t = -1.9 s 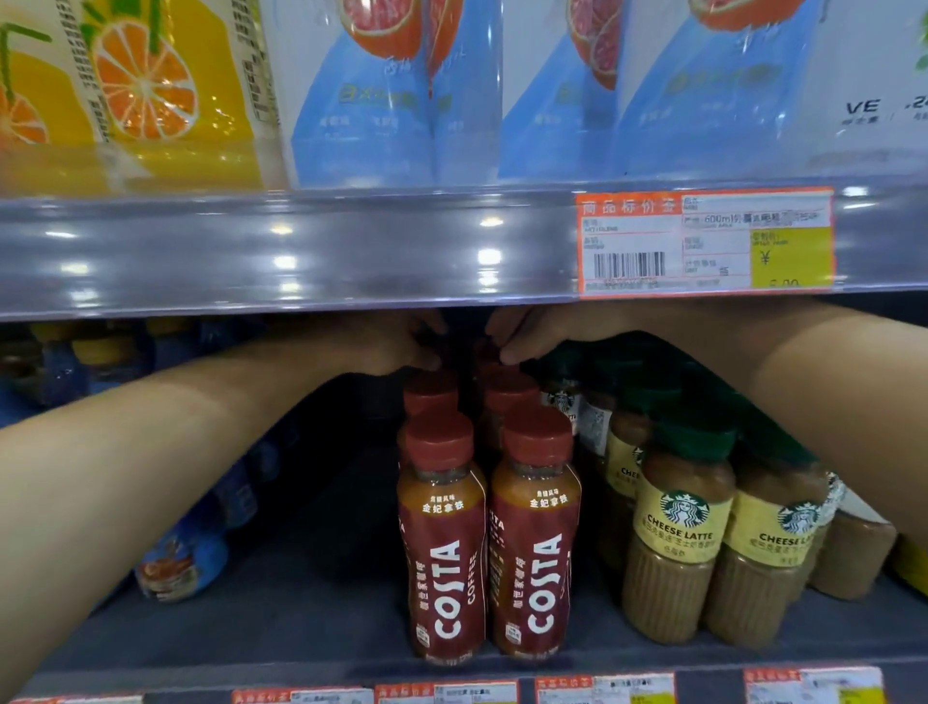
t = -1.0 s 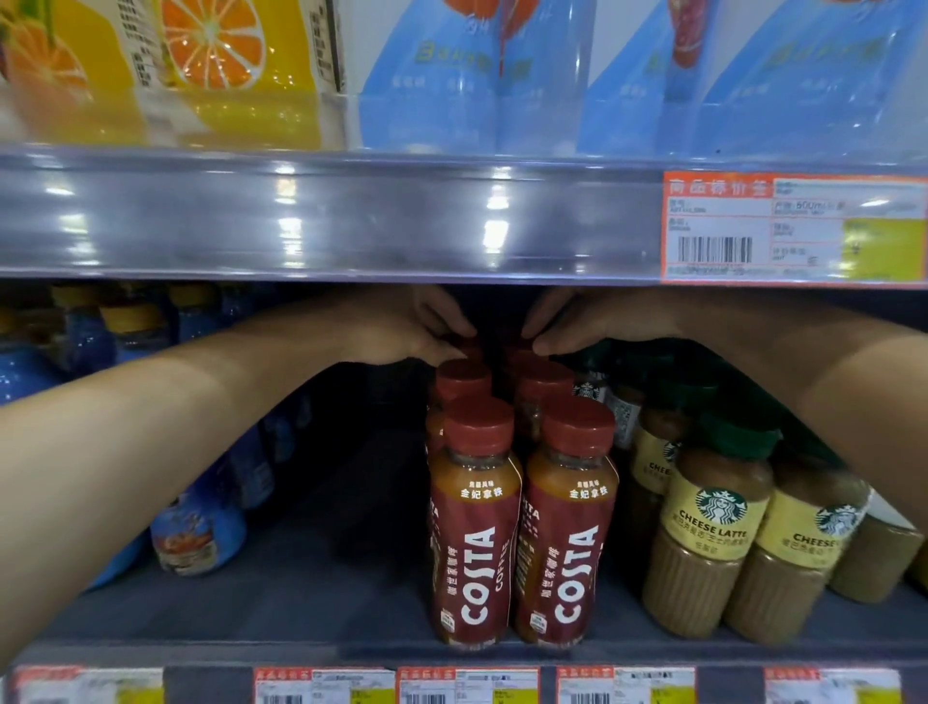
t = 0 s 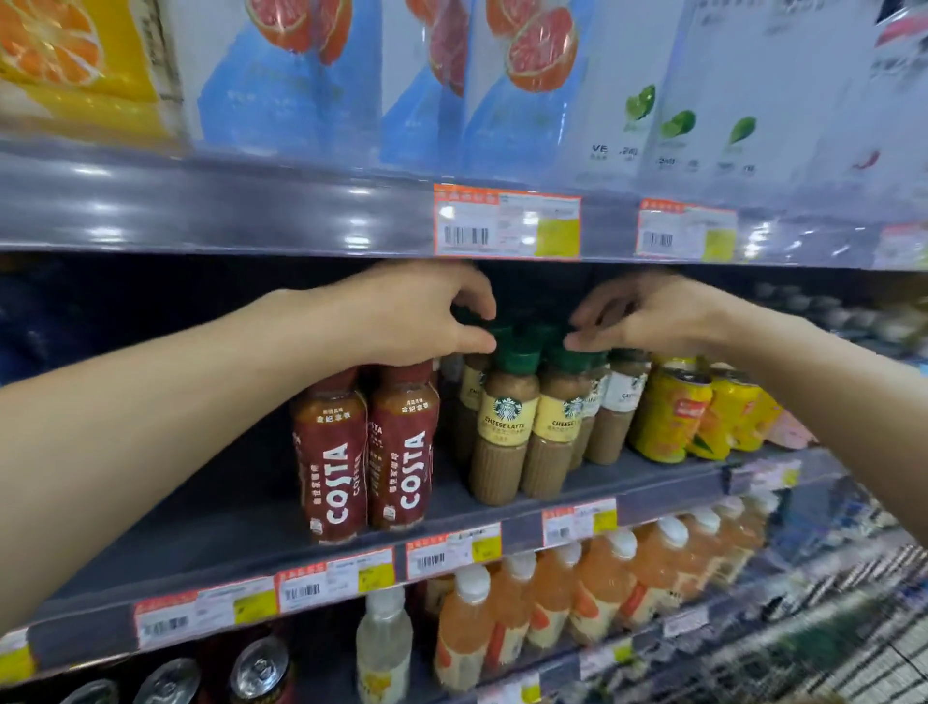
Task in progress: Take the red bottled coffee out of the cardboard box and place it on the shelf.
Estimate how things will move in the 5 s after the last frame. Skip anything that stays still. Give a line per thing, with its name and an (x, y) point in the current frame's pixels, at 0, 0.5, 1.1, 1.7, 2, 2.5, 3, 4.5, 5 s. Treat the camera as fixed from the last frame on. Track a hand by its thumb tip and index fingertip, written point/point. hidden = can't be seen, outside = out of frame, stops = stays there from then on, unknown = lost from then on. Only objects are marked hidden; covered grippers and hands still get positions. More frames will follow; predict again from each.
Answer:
yellow-label Starbucks cheese latte bottle: (474, 385) (474, 385) (474, 385) (474, 385) (474, 385) (479, 334) (461, 339) stops
yellow-label Starbucks cheese latte bottle: hidden hidden hidden hidden (544, 331) (530, 331) (523, 335) stops
green-capped Starbucks bottle: hidden hidden hidden hidden hidden hidden hidden (450, 294) (430, 295)
left hand: (497, 338)/(498, 311) (548, 370)/(537, 341) (548, 371)/(528, 333) (559, 370)/(525, 334) (503, 311)/(504, 305) (502, 342)/(510, 324) (464, 308)/(483, 283) (439, 308)/(438, 289) (425, 303)/(423, 284)
right hand: (562, 341)/(569, 328) (572, 362)/(543, 343) (561, 365)/(536, 348) (576, 362)/(538, 338) (552, 313)/(538, 297) (536, 337)/(514, 325) (545, 291)/(524, 280) (498, 293)/(480, 281) (487, 300)/(466, 287)

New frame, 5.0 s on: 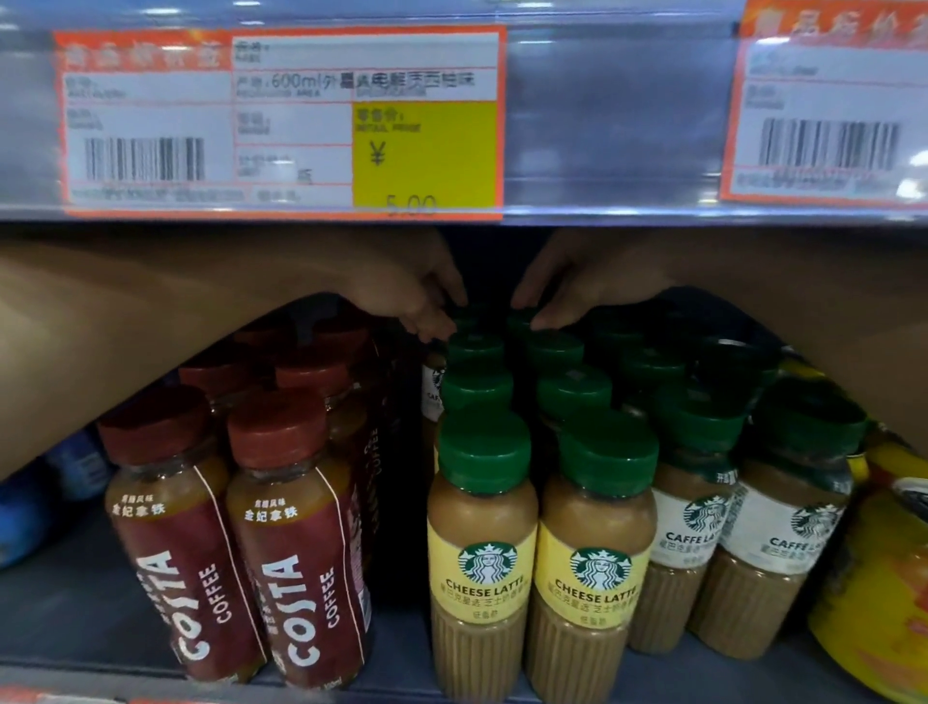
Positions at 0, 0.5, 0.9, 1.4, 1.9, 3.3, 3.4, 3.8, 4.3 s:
green-capped Starbucks bottle: (528, 322) (540, 325) (548, 322) (548, 322) (548, 322) hidden hidden hidden hidden
white-label Starbucks caffe latte bottle: (682, 525) (682, 525) (682, 525) (682, 525) (682, 525) (664, 522) (667, 528) (682, 559) (673, 560)
white-label Starbucks caffe latte bottle: (776, 528) (776, 528) (776, 528) (776, 528) (776, 528) (765, 529) (771, 537) (803, 568) (804, 568)
left hand: (444, 332)/(457, 305) (479, 336)/(490, 308) (439, 285)/(457, 273) (465, 308)/(482, 294) (479, 306)/(483, 290) (748, 461)/(724, 405) (761, 466)/(735, 408) (820, 508)/(767, 439) (699, 354)/(682, 334)
right hand: (535, 330)/(510, 310) (542, 330)/(523, 311) (559, 277)/(540, 267) (541, 308)/(529, 298) (542, 309)/(528, 296) (875, 443)/(772, 389) (884, 451)/(788, 392) outside/(836, 420) (834, 371)/(768, 341)

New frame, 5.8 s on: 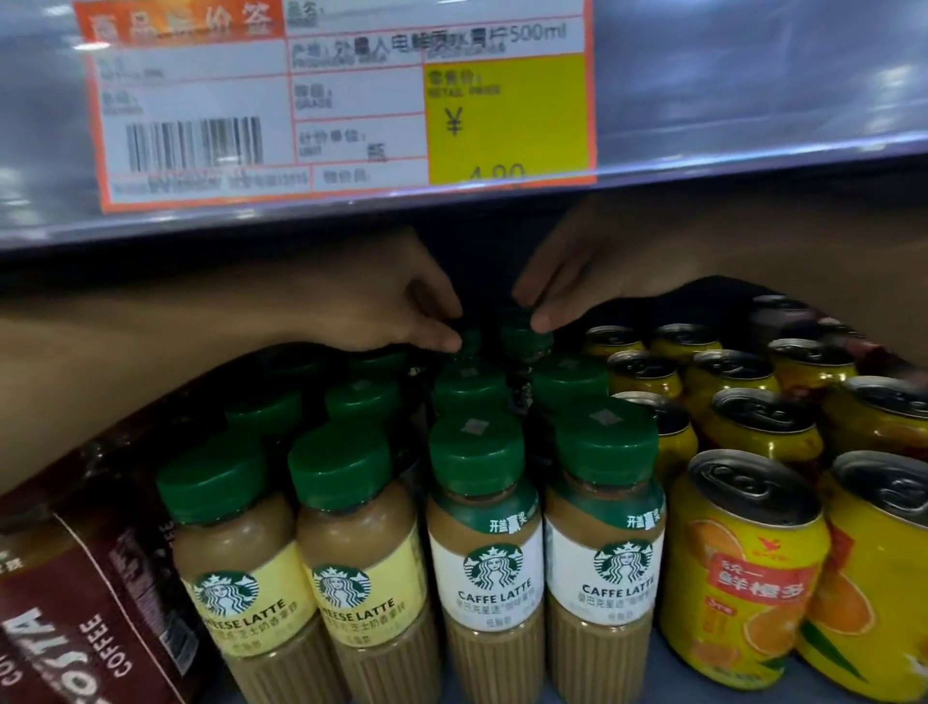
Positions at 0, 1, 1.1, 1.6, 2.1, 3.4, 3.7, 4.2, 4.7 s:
white-label Starbucks caffe latte bottle: (526, 338) (545, 346) stops
left hand: (462, 347)/(467, 319) (462, 335)/(470, 321) (450, 309)/(459, 300) (465, 324)/(465, 303) (465, 332)/(471, 315) (448, 309)/(456, 296) (458, 305)/(475, 290) (446, 312)/(466, 292) (457, 306)/(472, 289)
right hand: (531, 325)/(509, 306) (565, 304)/(539, 299) (559, 294)/(540, 287) (519, 313)/(502, 294) (530, 319)/(515, 302) (516, 296)/(513, 289) (520, 299)/(507, 289) (524, 297)/(511, 289) (525, 296)/(515, 291)

